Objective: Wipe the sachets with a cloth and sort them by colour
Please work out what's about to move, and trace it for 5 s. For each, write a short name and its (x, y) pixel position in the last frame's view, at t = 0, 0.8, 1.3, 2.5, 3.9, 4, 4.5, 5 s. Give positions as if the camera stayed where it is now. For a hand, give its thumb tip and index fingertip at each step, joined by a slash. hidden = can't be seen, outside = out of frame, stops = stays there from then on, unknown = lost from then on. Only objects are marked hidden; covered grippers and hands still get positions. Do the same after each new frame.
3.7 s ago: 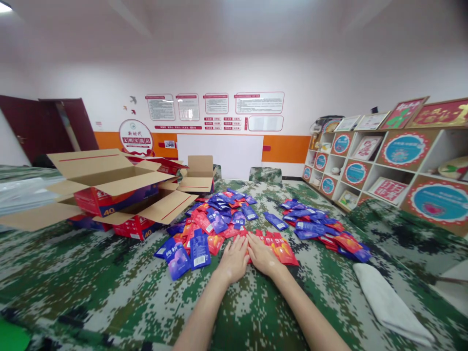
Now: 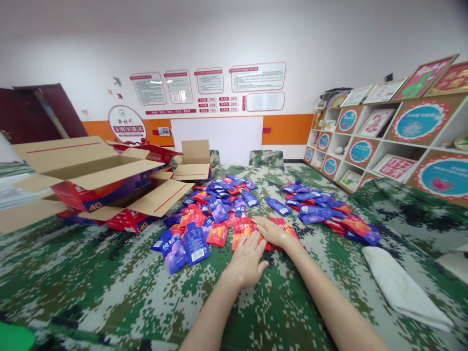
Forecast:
red sachet: (217, 235) (222, 234) (223, 234) (276, 229) hidden hidden hidden hidden
red sachet: hidden hidden hidden hidden hidden hidden (226, 215) (236, 207)
left hand: (270, 265)/(269, 240) (220, 248)/(227, 233) (217, 247)/(222, 233) (273, 250)/(274, 231) (240, 221)/(240, 212) (233, 222)/(233, 213) (221, 221)/(220, 216) (227, 209)/(228, 208)
right hand: (257, 226)/(251, 220) (236, 244)/(226, 238) (230, 245)/(222, 236) (287, 227)/(280, 219) (275, 222)/(272, 208) (267, 219)/(264, 206) (263, 224)/(256, 209) (255, 204)/(247, 207)

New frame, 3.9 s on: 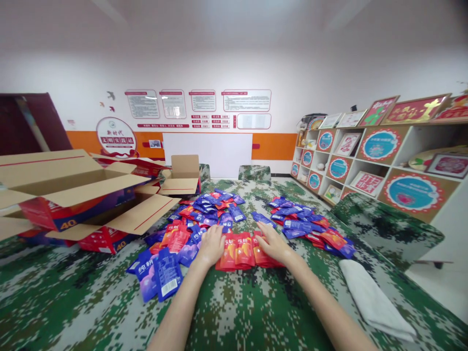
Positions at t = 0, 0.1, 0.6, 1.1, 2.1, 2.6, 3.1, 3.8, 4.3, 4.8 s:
red sachet: hidden hidden (211, 232) (219, 223) (238, 233) (238, 248) (234, 249) hidden hidden hidden
red sachet: hidden hidden hidden hidden (176, 241) (176, 241) (176, 241) (175, 239) (181, 235) (218, 217)
left hand: (224, 237)/(225, 228) (218, 239)/(218, 229) (205, 238)/(205, 233) (210, 225)/(212, 224) (236, 239)/(223, 216) (234, 265)/(237, 247) (243, 277)/(242, 248) (189, 242)/(183, 220) (182, 235)/(184, 231) (214, 218)/(215, 221)
right hand: (257, 237)/(256, 223) (251, 235)/(247, 221) (247, 240)/(240, 225) (238, 220)/(231, 223) (245, 222)/(242, 226) (242, 234)/(241, 238) (236, 239)/(230, 233) (238, 235)/(229, 223) (240, 242)/(232, 231) (226, 221)/(219, 221)

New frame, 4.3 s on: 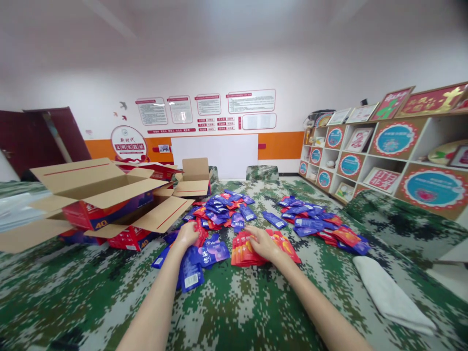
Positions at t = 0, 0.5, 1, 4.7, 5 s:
red sachet: (199, 233) (234, 215) (274, 239) hidden hidden
left hand: (199, 233)/(200, 230) (229, 216)/(231, 219) (268, 267)/(264, 231) (195, 229)/(193, 220) (206, 229)/(207, 218)
right hand: (254, 239)/(245, 229) (241, 218)/(234, 219) (278, 224)/(283, 229) (209, 220)/(211, 212) (207, 221)/(207, 221)

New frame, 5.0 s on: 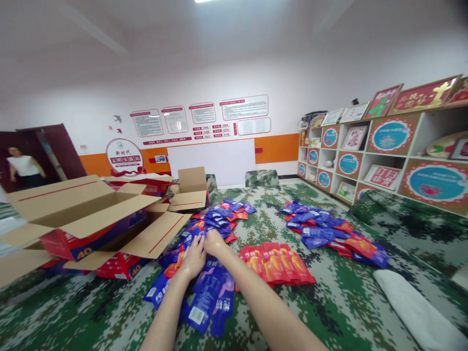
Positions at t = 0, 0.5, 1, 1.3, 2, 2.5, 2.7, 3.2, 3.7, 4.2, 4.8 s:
row of red sachets: (274, 264) (274, 264) (272, 266) (267, 264) (266, 251) (259, 227) (258, 223) (258, 211) (258, 206) (260, 207) (262, 208)
left hand: (204, 249)/(205, 236) (226, 240)/(226, 222) (256, 294)/(266, 263) (260, 291)/(273, 269) (254, 273)/(270, 256) (252, 240)/(264, 229) (251, 232)/(262, 223) (252, 218)/(261, 211) (251, 214)/(259, 207) (255, 214)/(264, 207) (252, 214)/(259, 205)
right hand: (205, 240)/(205, 240) (261, 216)/(258, 211) (302, 289)/(286, 262) (298, 289)/(282, 267) (289, 267)/(275, 256) (276, 237)/(267, 229) (274, 230)/(265, 223) (270, 217)/(263, 210) (267, 211)/(261, 206) (271, 212)/(265, 207) (275, 213)/(270, 202)

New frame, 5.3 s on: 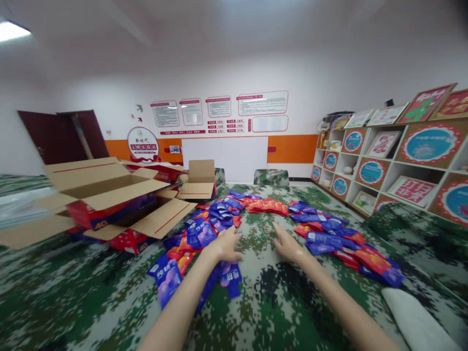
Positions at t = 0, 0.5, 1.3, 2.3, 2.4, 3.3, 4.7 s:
pile of red and blue sachets: (201, 237) (201, 237) (210, 227) (219, 235) (217, 234) (216, 230) (218, 235)
left hand: (242, 260)/(243, 238) (216, 279)/(224, 265) (242, 207)/(244, 199) (232, 198)/(229, 193) (230, 199)/(227, 194) (237, 198)/(236, 196) (231, 200)/(229, 198)
right hand: (273, 242)/(270, 224) (243, 291)/(241, 267) (254, 198)/(253, 196) unknown

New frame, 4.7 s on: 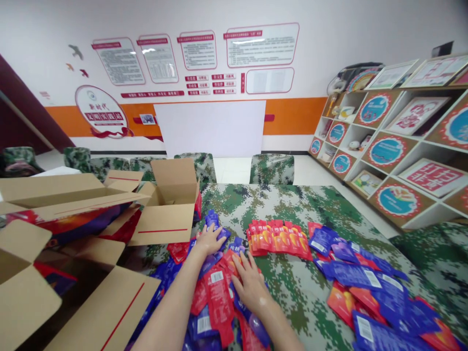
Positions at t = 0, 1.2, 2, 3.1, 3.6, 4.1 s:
pile of red and blue sachets: (208, 288) outside outside (196, 323) stops
left hand: (225, 238)/(222, 228) outside outside (259, 263)/(269, 245) (256, 254)/(266, 237) unknown
right hand: (234, 277)/(233, 257) (263, 330)/(259, 296) outside (306, 264)/(290, 246) (299, 254)/(284, 237) (305, 262)/(296, 237)

